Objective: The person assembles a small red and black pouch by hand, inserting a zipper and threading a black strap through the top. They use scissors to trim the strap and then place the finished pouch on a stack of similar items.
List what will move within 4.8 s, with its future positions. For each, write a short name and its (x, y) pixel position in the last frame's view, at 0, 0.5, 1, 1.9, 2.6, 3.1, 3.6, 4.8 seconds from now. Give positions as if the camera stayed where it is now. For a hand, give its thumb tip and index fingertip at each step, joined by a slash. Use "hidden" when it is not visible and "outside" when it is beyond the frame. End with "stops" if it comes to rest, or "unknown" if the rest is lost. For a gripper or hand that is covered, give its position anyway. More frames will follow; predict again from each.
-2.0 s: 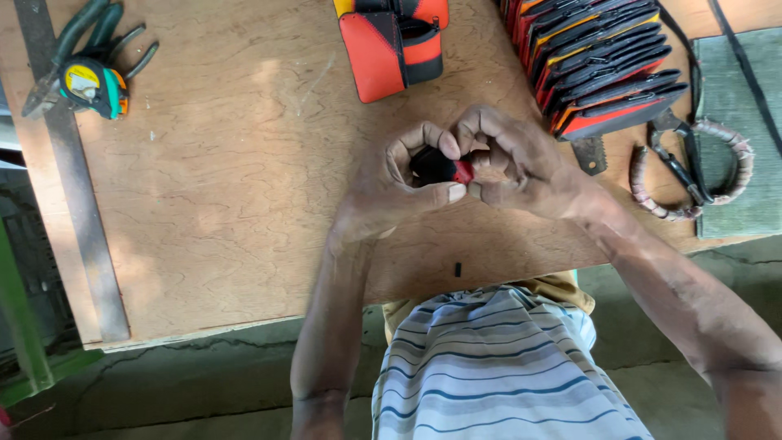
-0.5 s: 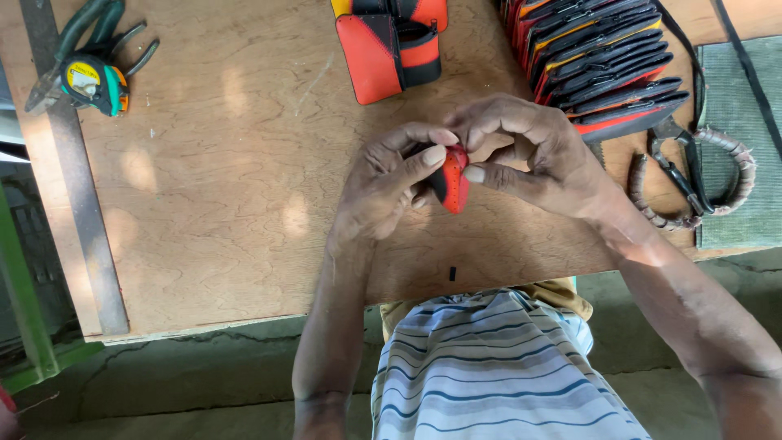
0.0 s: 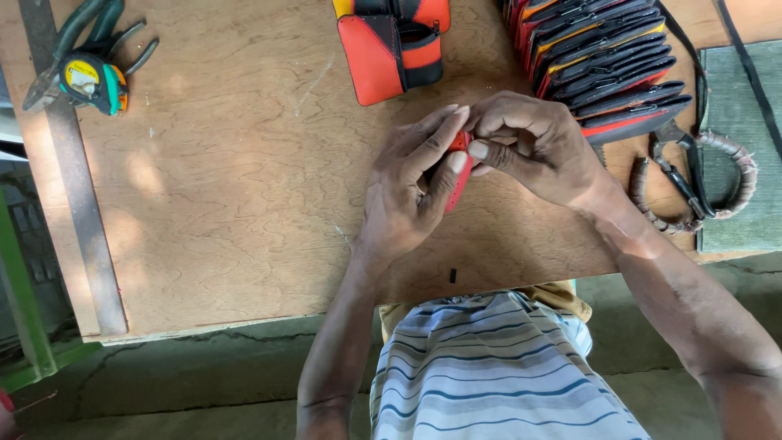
red and black pouch: (455, 174) (453, 169) (443, 157) (430, 147) (435, 162) (443, 166) (432, 156) (425, 180)
left hand: (463, 159)/(462, 111) (463, 163)/(460, 120) (462, 165)/(450, 113) (424, 196)/(409, 102) (441, 158)/(427, 109) (437, 161)/(433, 116) (447, 211)/(421, 103) (460, 200)/(438, 112)
right hand: (477, 149)/(476, 145) (472, 151)/(478, 147) (471, 145)/(466, 142) (455, 164)/(448, 104) (450, 147)/(445, 123) (447, 164)/(452, 129) (451, 193)/(452, 115) (437, 187)/(431, 147)

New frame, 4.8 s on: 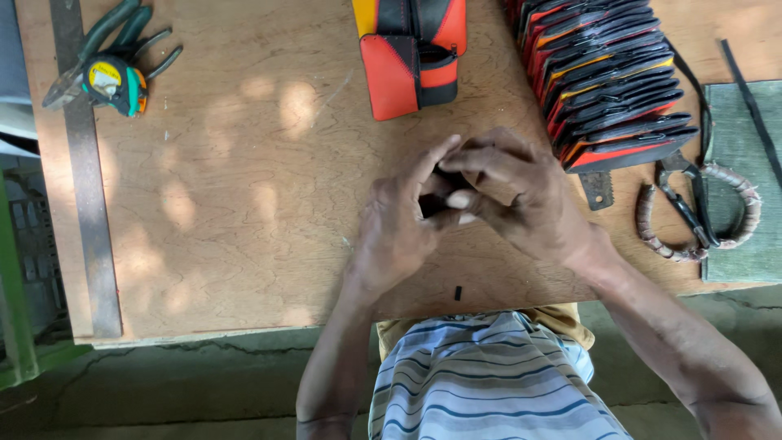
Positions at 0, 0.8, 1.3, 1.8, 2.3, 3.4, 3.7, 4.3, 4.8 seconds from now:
red and black pouch: (440, 196) (434, 192) (443, 175) (456, 169) (463, 179) (460, 164) (461, 155) (459, 148) (455, 153)
left hand: (472, 217)/(457, 132) (470, 216)/(454, 129) (417, 167)/(427, 133) (462, 185)/(447, 156) (460, 178)/(450, 135) (457, 175)/(451, 130) (454, 166)/(434, 126) (454, 158)/(445, 110) (446, 163)/(451, 101)
right hand: (452, 203)/(449, 164) (450, 193)/(453, 180) (448, 216)/(450, 150) (461, 206)/(461, 166) (452, 211)/(475, 150) (462, 205)/(483, 117) (452, 195)/(467, 148) (461, 180)/(471, 152) (458, 185)/(469, 128)

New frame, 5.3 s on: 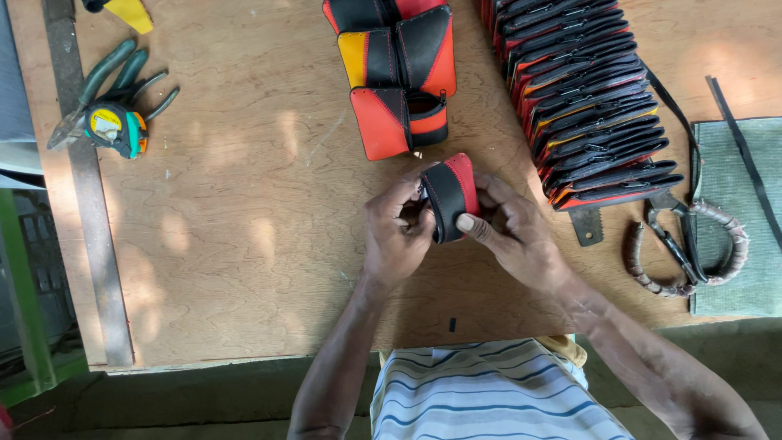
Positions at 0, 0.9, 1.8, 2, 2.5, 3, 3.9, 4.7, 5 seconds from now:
red and black pouch: (448, 197) (521, 216) (713, 240) (719, 247) (679, 272) (727, 259) (469, 254) (496, 301) (449, 224)
thin black strap: (750, 165) (750, 165) (738, 115) (735, 113) (770, 141) (726, 189) (557, 213) (541, 204) (495, 219)
left hand: (426, 209)/(432, 173) (517, 219)/(526, 184) (756, 179)/(740, 158) (765, 185)/(752, 159) (740, 228)/(726, 168) outside/(766, 197) (485, 192)/(478, 204) (520, 254)/(524, 241) (453, 248)/(436, 205)
right hand: (458, 224)/(463, 179) (557, 242)/(558, 216) (769, 135)/outside outside/(779, 136) outside outside outside (636, 198)/(628, 171) (535, 239)/(532, 223)

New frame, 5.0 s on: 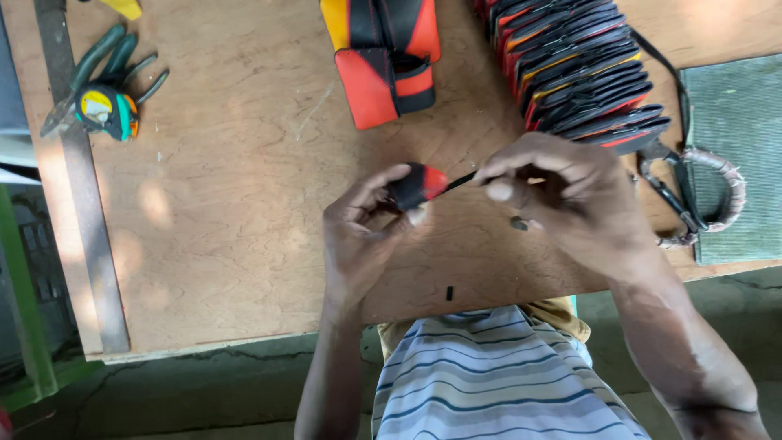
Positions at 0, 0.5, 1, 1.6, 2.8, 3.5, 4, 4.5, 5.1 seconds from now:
red and black pouch: (418, 186) (428, 163) (429, 164) (428, 165) (431, 171) (430, 175) (424, 168) (409, 160) (403, 149)
thin black strap: (464, 180) (440, 190) (436, 192) (433, 187) (454, 179) (454, 178) (451, 177) (442, 175) (443, 171)
left hand: (422, 209)/(404, 168) (424, 190)/(416, 154) (428, 188)/(426, 148) (430, 190)/(426, 149) (424, 196)/(414, 171) (421, 200)/(411, 173) (417, 197)/(408, 179) (421, 182)/(400, 174) (422, 175)/(400, 165)
right hand: (495, 191)/(491, 174) (456, 189)/(462, 173) (446, 186)/(459, 169) (444, 184)/(457, 169) (475, 172)/(475, 157) (472, 169)/(475, 160) (472, 172)/(470, 160) (454, 173)/(462, 164) (450, 180)/(473, 189)

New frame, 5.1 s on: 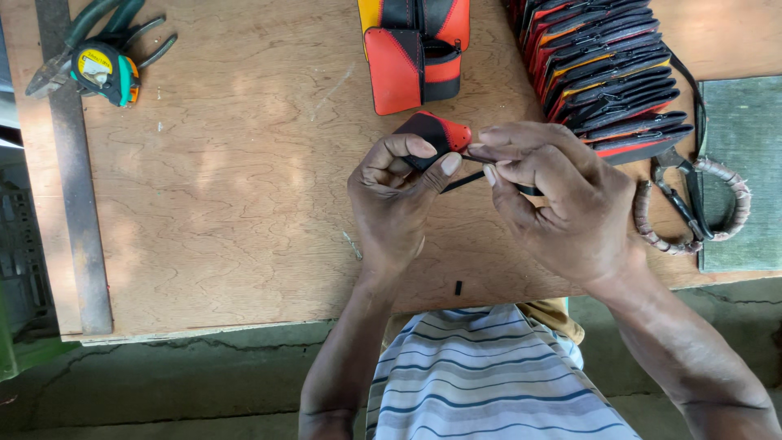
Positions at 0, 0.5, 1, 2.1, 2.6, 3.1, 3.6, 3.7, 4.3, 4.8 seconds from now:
red and black pouch: (434, 136) (433, 134) (425, 142) (438, 150) (447, 149) (451, 158) (447, 170) stops
thin black strap: (477, 159) (477, 158) (470, 179) (473, 169) (475, 179) (517, 159) (507, 167) (469, 179) stops
left hand: (450, 163)/(429, 152) (450, 159)/(431, 149) (449, 165)/(430, 154) (447, 184)/(422, 166) (450, 188)/(414, 174) (444, 197)/(406, 186) (449, 212)/(402, 195) (445, 210)/(401, 193) (445, 214)/(399, 193) (445, 214)/(395, 196)
right hand: (486, 167)/(512, 175) (487, 163)/(513, 176) (489, 161)/(509, 160) (491, 153)/(501, 142) (483, 183)/(498, 166) (472, 182)/(488, 162) (473, 185)/(498, 163) (483, 175)/(499, 157) (486, 160)/(497, 145) (481, 161)/(495, 146)

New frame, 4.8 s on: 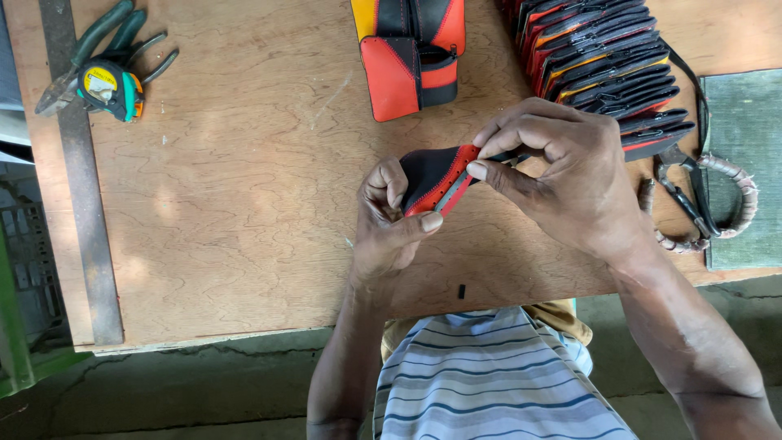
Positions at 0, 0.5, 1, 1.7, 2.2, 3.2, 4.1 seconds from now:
red and black pouch: (437, 178) (430, 172) (429, 186) (431, 195) (424, 185) (437, 181) (446, 204)
thin black strap: (457, 186) (487, 170) (466, 177) (464, 196) (462, 182) (488, 174) (460, 208)
left hand: (440, 219)/(391, 202) (455, 194)/(415, 170) (439, 200)/(402, 172) (433, 219)/(399, 186) (435, 195)/(399, 176) (452, 223)/(420, 192) (456, 243)/(428, 211)
right hand: (473, 166)/(486, 150) (469, 178)/(480, 163) (495, 163)/(501, 149) (488, 178)/(489, 165) (484, 177)/(497, 166) (467, 198)/(480, 176) (462, 182)/(470, 169)

